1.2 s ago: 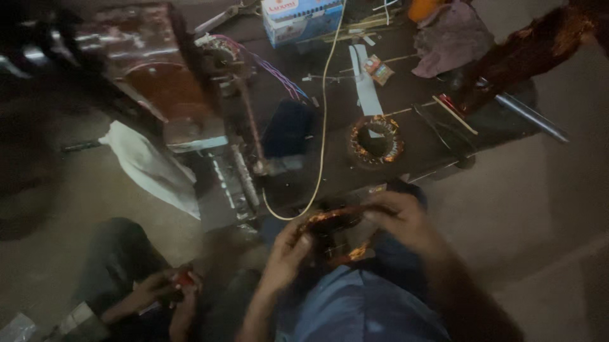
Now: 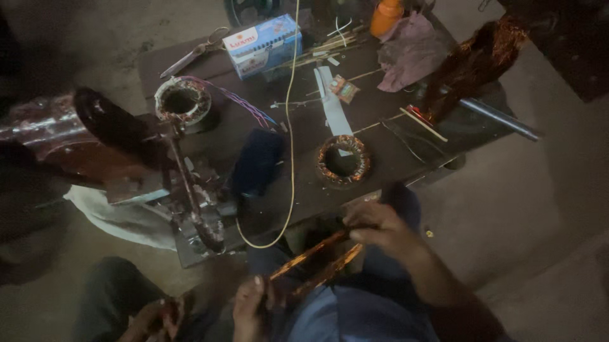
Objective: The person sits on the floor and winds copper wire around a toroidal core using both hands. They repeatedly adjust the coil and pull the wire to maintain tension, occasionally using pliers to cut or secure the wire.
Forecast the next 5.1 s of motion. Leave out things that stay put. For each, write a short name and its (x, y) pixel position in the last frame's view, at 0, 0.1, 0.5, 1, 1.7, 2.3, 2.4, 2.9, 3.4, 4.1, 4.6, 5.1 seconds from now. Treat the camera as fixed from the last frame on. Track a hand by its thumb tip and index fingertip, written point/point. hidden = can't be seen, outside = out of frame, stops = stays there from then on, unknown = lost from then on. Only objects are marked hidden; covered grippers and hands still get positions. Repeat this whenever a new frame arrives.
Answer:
loop of copper wire: (317, 266) (319, 264) (341, 241) (347, 239) (346, 235) (409, 142) (431, 118) (477, 81) (473, 76) (468, 69) (465, 66) (481, 69)
left hand: (255, 277)/(270, 303) (259, 273)/(273, 296) (272, 244)/(282, 259) (281, 238)/(292, 251) (288, 225)/(300, 237) (288, 239)/(293, 213) (283, 239)/(292, 215) (294, 238)/(309, 228) (306, 243)/(316, 237) (309, 247)/(316, 238) (315, 250)/(321, 242) (296, 225)/(295, 211)
right hand: (354, 235)/(349, 221) (362, 237)/(355, 222) (382, 228)/(375, 213) (386, 224)/(376, 218) (372, 225)/(366, 211) (464, 148)/(451, 145) (489, 136)/(481, 119) (500, 108)/(505, 99) (447, 124)/(443, 124) (472, 56)/(507, 13) (497, 52)/(493, 20) (400, 136)/(407, 123)

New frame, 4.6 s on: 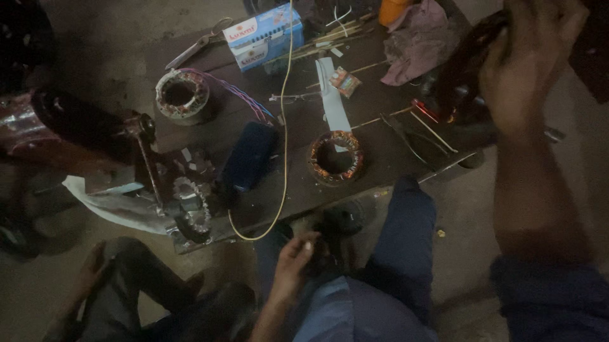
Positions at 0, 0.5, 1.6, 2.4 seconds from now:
loop of copper wire: (476, 59) (489, 63) stops
left hand: (310, 243)/(318, 236) (291, 218)/(293, 205) (329, 190)/(318, 160) (340, 193)/(315, 160)
right hand: (513, 43)/(509, 7) (399, 133)/(408, 119) (343, 133)/(349, 130) (464, 109)/(463, 104)

